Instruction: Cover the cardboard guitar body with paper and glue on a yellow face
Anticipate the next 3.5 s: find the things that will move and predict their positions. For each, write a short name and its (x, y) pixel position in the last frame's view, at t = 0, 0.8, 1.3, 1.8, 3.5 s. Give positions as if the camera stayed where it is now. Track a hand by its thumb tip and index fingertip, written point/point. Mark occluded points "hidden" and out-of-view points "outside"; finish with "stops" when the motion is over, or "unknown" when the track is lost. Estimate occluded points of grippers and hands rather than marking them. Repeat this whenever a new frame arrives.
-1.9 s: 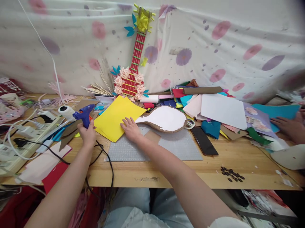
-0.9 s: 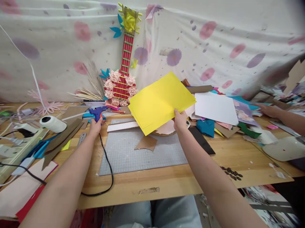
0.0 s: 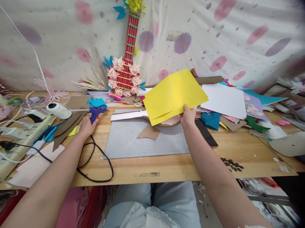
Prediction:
large yellow paper sheet: (174, 95) (156, 86) (151, 103) (144, 107) (120, 101)
smaller cut yellow paper sheet: hidden (170, 118) (157, 126) (172, 107) (202, 90)
left hand: (99, 120)/(93, 120) (135, 106)/(132, 109) (134, 114)/(128, 109) (127, 112)/(123, 105) (95, 107)/(98, 108)
right hand: (184, 105)/(187, 101) (175, 97)/(174, 96) (172, 103)/(175, 100) (175, 100)/(176, 102) (197, 104)/(195, 104)

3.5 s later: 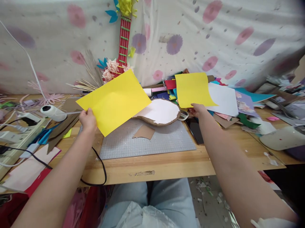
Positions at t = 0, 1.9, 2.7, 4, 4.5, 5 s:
paper-covered cardboard guitar body: (159, 112) (152, 74) (146, 127) (136, 136) (138, 135) (143, 132)
large yellow paper sheet: (115, 102) hidden (127, 145) (139, 161) stops
right hand: (190, 104)/(189, 103) (163, 97)/(164, 95) (155, 106)/(153, 111) (147, 129)/(147, 119) (139, 123)/(146, 113) (156, 118)/(154, 112)

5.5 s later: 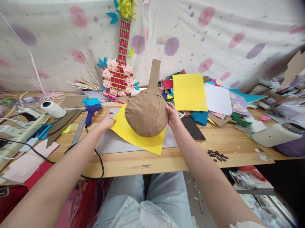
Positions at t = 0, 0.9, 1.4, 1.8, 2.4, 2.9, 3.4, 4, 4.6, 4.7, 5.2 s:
paper-covered cardboard guitar body: (147, 112) (140, 124) (140, 125) (140, 125) (140, 126) (145, 126) (143, 127) (146, 122) (143, 130) (143, 130) (145, 132)
large yellow paper sheet: (136, 134) (119, 133) (119, 134) (119, 136) (118, 136) (120, 136) (122, 144) (142, 146) (147, 146) stops
left hand: (117, 121)/(114, 114) (111, 133)/(110, 122) (110, 133)/(109, 121) (118, 124)/(114, 115) (138, 120)/(131, 111) (121, 122)/(121, 118) (123, 128)/(118, 124) (133, 140)/(128, 137) (132, 130)/(132, 119) (136, 133)/(136, 115) (143, 124)/(140, 112)
right hand: (166, 106)/(167, 104) (155, 114)/(156, 112) (155, 114)/(156, 112) (154, 115)/(154, 112) (152, 115)/(153, 111) (155, 110)/(153, 108) (150, 111)/(148, 109) (151, 106)/(149, 105) (145, 112)/(142, 110) (144, 110)/(141, 110) (146, 113)/(146, 109)

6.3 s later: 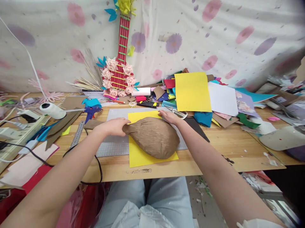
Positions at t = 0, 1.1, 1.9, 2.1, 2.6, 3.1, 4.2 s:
paper-covered cardboard guitar body: (152, 136) (145, 129) stops
left hand: (123, 133)/(131, 124) (150, 124)/(144, 114) (147, 124)/(142, 114) stops
right hand: (159, 111)/(157, 112) (162, 117)/(157, 114) (163, 118)/(159, 114) (166, 116)/(163, 112) (163, 119)/(158, 115) stops

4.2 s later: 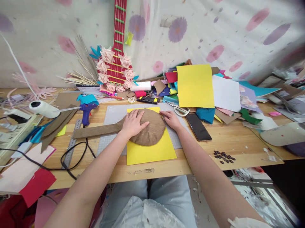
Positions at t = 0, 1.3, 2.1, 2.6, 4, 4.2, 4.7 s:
black marker pen: (147, 102) (147, 102) (147, 102) (148, 102) (154, 94) (150, 99) (138, 99)
black marker cap: hidden hidden hidden (140, 100) (128, 99) (125, 103) (119, 112)
left hand: (148, 122)/(143, 112) (148, 123)/(145, 115) (147, 123)/(145, 115) (147, 123)/(145, 115) (133, 100)/(130, 100) (126, 108)/(124, 107) (145, 122)/(144, 114)
right hand: (165, 117)/(159, 112) (164, 115)/(159, 112) (164, 114)/(162, 114) (157, 102)/(159, 102) (154, 86)/(152, 94) (153, 91)/(151, 98) (135, 93)/(138, 98)

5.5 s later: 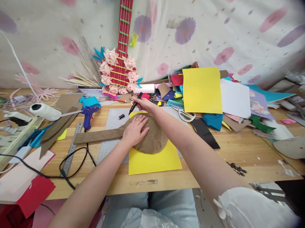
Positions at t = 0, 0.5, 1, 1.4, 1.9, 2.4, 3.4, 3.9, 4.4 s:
black marker pen: (135, 104) (135, 106) (136, 107) (136, 107) (143, 104) (157, 107) (181, 122) (188, 130) (192, 126)
right hand: (131, 98)/(134, 103) (134, 102)/(136, 104) (134, 104)/(135, 104) (134, 105)/(134, 105) (142, 102)/(142, 104) (156, 103)/(156, 106) (178, 116)/(177, 119) (183, 122)/(183, 126) (188, 117)/(191, 119)

